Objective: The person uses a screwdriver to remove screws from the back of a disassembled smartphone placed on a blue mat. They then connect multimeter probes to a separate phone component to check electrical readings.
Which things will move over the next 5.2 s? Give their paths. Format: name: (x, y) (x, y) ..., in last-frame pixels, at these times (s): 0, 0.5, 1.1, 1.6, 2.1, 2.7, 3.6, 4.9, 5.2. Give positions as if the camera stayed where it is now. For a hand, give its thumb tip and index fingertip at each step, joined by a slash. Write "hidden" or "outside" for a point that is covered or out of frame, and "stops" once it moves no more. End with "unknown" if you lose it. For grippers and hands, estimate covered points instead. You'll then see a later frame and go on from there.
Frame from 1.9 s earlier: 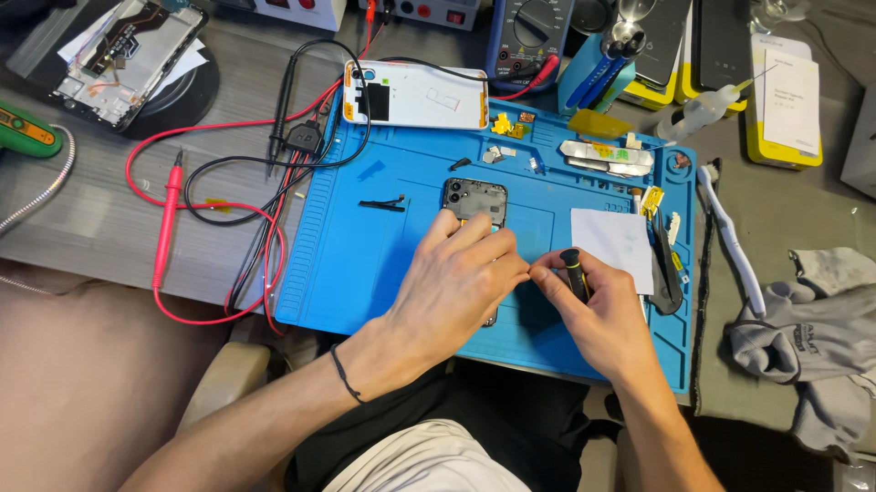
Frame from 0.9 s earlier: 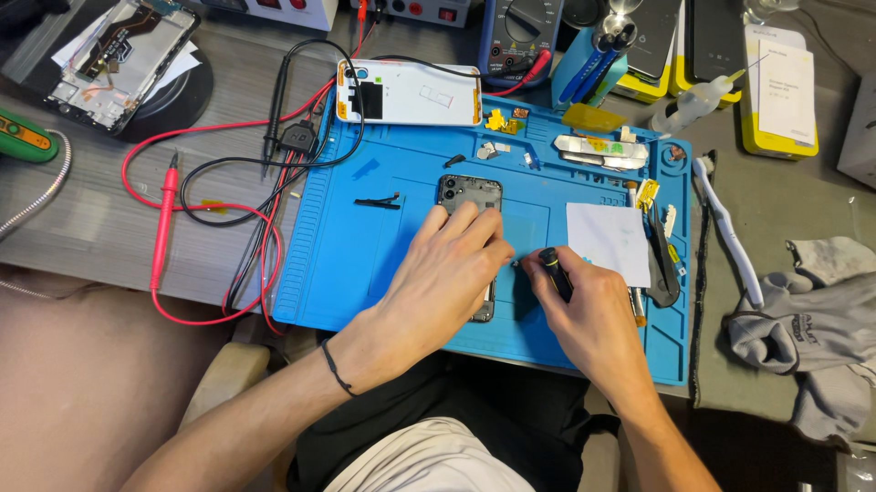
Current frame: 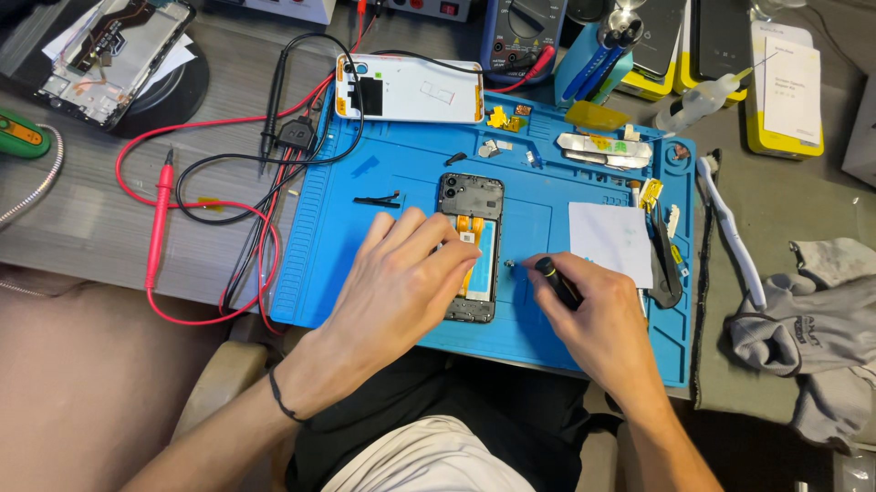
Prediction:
black and yellow precision screwdriver: (558, 283) (538, 274) (553, 266) (553, 280) (553, 281) (603, 264) (583, 272) (500, 332) (500, 335)
left hand: (467, 258)/(470, 261) (492, 261)/(488, 263) (512, 254)/(505, 250) (510, 243)/(503, 244) (511, 240)/(502, 240) (438, 230)/(445, 229) (415, 276)/(417, 277) (429, 318)/(408, 292) (429, 318)/(408, 292)
right hand: (538, 270)/(525, 273) (513, 268)/(524, 272) (537, 257)/(538, 262) (530, 275)/(533, 280) (529, 278)/(531, 283) (637, 233)/(589, 254) (614, 262)/(590, 265) (511, 349)/(499, 325) (510, 352)/(500, 328)

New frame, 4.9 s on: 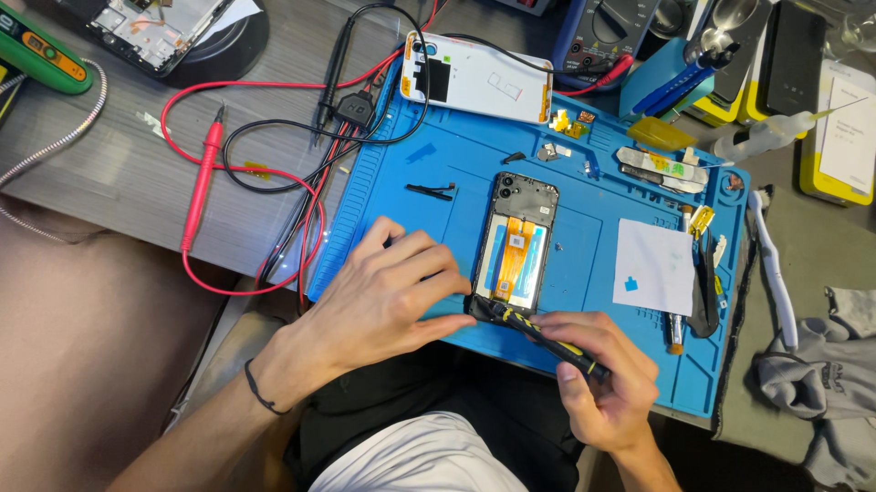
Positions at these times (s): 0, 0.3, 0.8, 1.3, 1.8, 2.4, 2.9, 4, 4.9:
black and yellow precision screwdriver: (550, 343) (550, 346) (551, 349) (556, 341) (634, 321) (629, 306) (625, 332) (567, 353) (544, 331)
left hand: (476, 319)/(460, 290) (476, 319)/(460, 290) (478, 320)/(460, 289) (478, 318)/(464, 284) (474, 322)/(468, 288) (474, 319)/(470, 296) (474, 322)/(473, 289) (475, 335)/(484, 316) (473, 328)/(482, 312)
right hand: (563, 362)/(548, 335) (562, 366)/(548, 339) (559, 367)/(547, 341) (576, 353)/(560, 329) (645, 311)/(643, 317) (637, 297)/(636, 299) (630, 335)/(633, 323) (568, 360)/(570, 339) (528, 344)/(540, 306)

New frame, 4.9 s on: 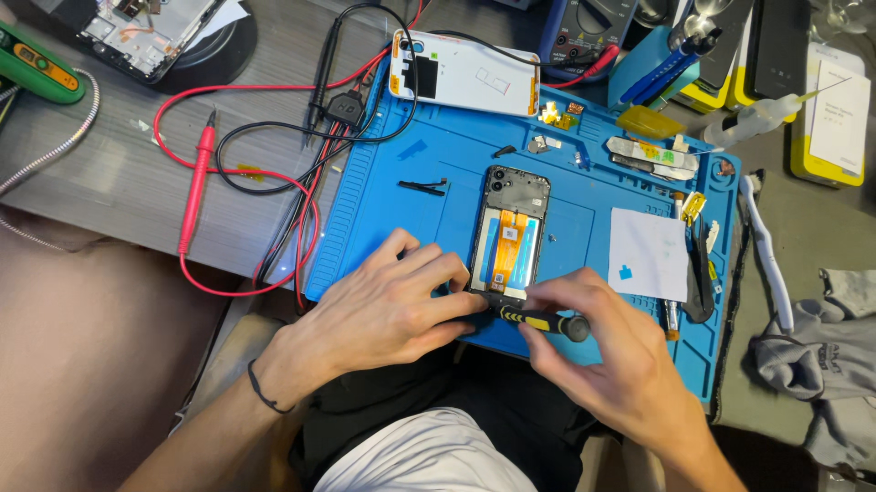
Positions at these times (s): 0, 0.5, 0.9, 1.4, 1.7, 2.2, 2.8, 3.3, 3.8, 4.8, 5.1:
black and yellow precision screwdriver: (538, 320) (513, 315) (508, 317) (512, 313) (517, 316) (512, 313) (513, 303) (516, 307) (568, 284) (554, 290) (556, 288)
right hand: (523, 333)/(533, 295) (521, 334)/(485, 308) (512, 340)/(466, 306) (509, 332)/(492, 295) (506, 334)/(503, 295) (495, 333)/(497, 302) (491, 317)/(511, 288) (488, 304)/(499, 266) (545, 286)/(590, 245) (531, 297)/(561, 258) (534, 293)/(563, 254)

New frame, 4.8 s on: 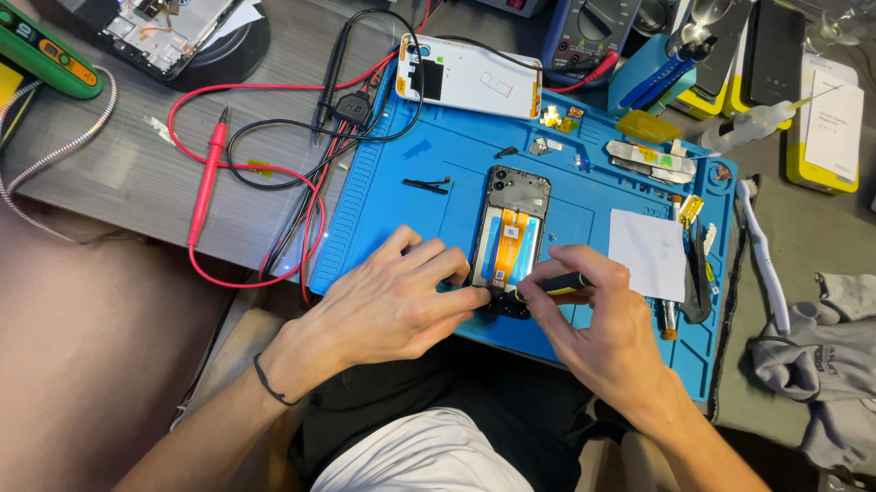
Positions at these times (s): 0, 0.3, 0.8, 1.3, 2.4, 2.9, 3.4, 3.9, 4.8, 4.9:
black and yellow precision screwdriver: (554, 284) (556, 283) (559, 278) (572, 270) (533, 292) (531, 299) (539, 294) stops
left hand: (464, 303)/(479, 297) (465, 304)/(481, 296) (475, 329)/(494, 303) (479, 333)/(497, 304) (481, 337)/(489, 299) stops
right hand: (531, 292)/(561, 253) (534, 288)/(563, 249) (534, 284)/(571, 243) (542, 273)/(588, 238) (515, 303)/(528, 274) (511, 310)/(525, 275) (519, 291)/(537, 266) (517, 292)/(533, 258) (509, 298)/(528, 259) (510, 297)/(525, 247)

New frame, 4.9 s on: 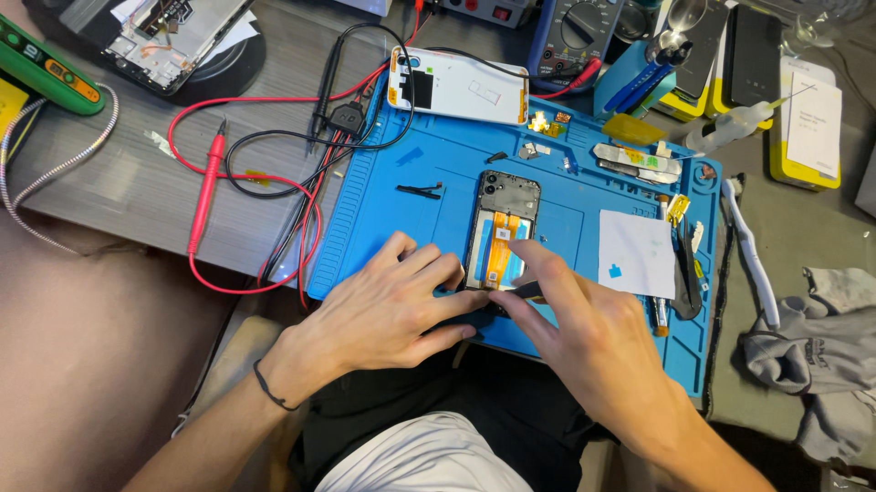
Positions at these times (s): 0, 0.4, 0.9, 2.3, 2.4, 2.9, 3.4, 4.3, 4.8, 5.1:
black and yellow precision screwdriver: (527, 291) (525, 286) (632, 271) (522, 304) stops
left hand: (473, 332)/(487, 295) (472, 332)/(489, 291) (469, 317)/(478, 279) (463, 319)/(452, 291) (464, 319)/(451, 291) (462, 320)/(459, 291) (461, 319)/(455, 293) (460, 312)/(452, 296) (460, 306)/(442, 302) (456, 297)/(445, 302)
right hand: (502, 296)/(515, 246) (499, 284)/(512, 240) (611, 263)/(664, 241) (504, 310)/(542, 284) (505, 314)/(542, 288) (505, 314)/(538, 288) (502, 316)/(529, 286) (505, 312)/(541, 285) stops

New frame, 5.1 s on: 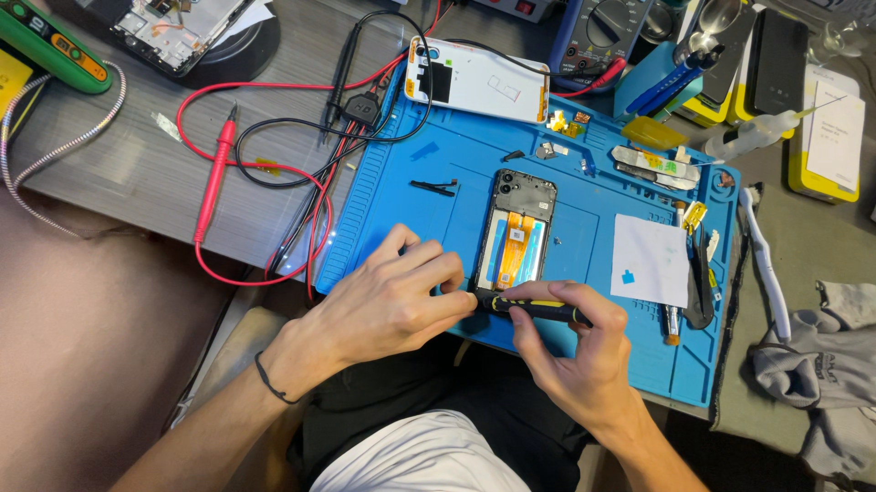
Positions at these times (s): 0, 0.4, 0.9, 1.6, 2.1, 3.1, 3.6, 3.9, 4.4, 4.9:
black and yellow precision screwdriver: (535, 307) (537, 306) (548, 303) (564, 305) (590, 302) (606, 360) (610, 347) (587, 325) (532, 298) (506, 302)
left hand: (468, 298)/(457, 304) (469, 297)/(455, 306) (471, 301)/(474, 306) (482, 314)/(470, 294) (486, 295)/(477, 302) (497, 282)/(506, 293) (502, 294)/(514, 289) (479, 283)/(487, 261) (468, 325)/(478, 278) (467, 322)/(472, 287)
right hand: (514, 315)/(557, 290) (517, 315)/(561, 286) (530, 309)/(572, 282) (540, 307)/(588, 284) (570, 300)/(620, 282) (579, 360)/(659, 394) (584, 349)/(665, 375) (563, 320)/(636, 316) (507, 302)/(547, 273) (474, 306)/(520, 295)

